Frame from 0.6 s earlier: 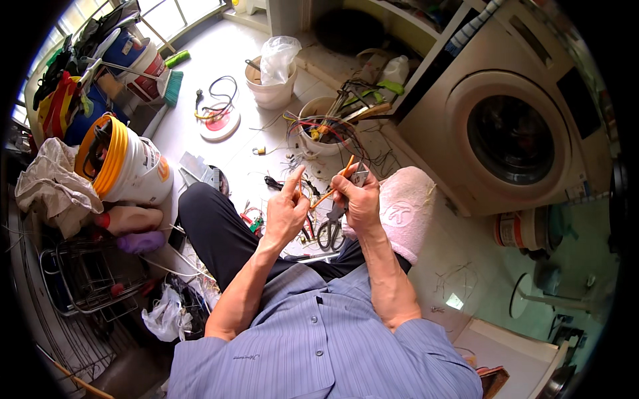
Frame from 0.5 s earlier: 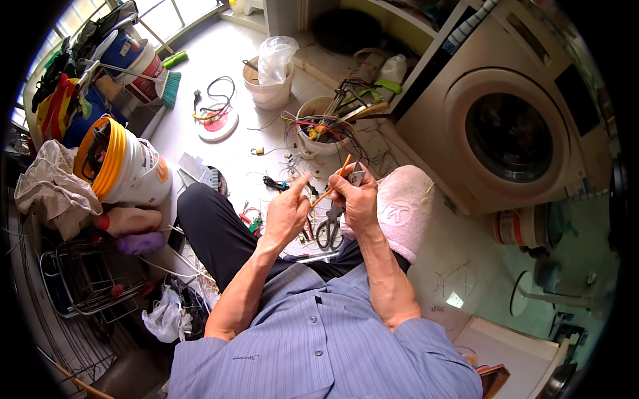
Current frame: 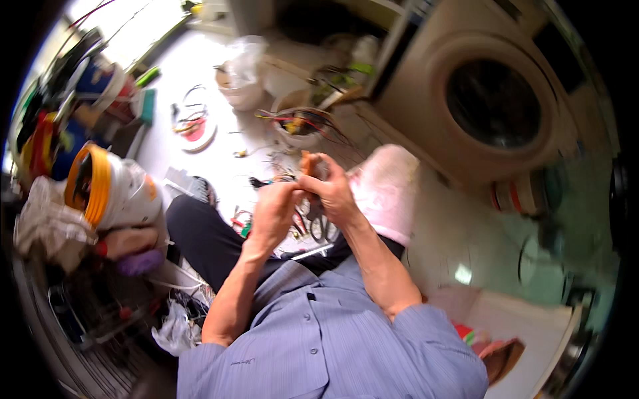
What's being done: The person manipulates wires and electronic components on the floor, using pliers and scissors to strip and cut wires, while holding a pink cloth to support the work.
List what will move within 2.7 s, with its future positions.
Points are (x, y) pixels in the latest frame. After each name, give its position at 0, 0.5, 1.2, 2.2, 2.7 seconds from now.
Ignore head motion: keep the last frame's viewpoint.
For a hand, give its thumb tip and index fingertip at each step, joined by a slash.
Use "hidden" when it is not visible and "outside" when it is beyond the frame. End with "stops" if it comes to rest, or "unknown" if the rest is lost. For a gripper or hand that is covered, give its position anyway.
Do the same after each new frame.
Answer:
orange wire: (304, 180) (301, 172) (327, 179) (378, 169) (372, 173)
metal utility knife: (318, 183) (322, 181) (361, 159) (409, 169) (382, 179)
left hand: (297, 194)/(298, 189) (290, 186)/(292, 190) (305, 200)/(306, 208) (353, 181)/(356, 197) (360, 177)/(359, 191)
right hand: (299, 176)/(304, 165) (307, 162)/(304, 166) (349, 148)/(343, 153) (401, 166)/(395, 164) (380, 188)/(387, 179)

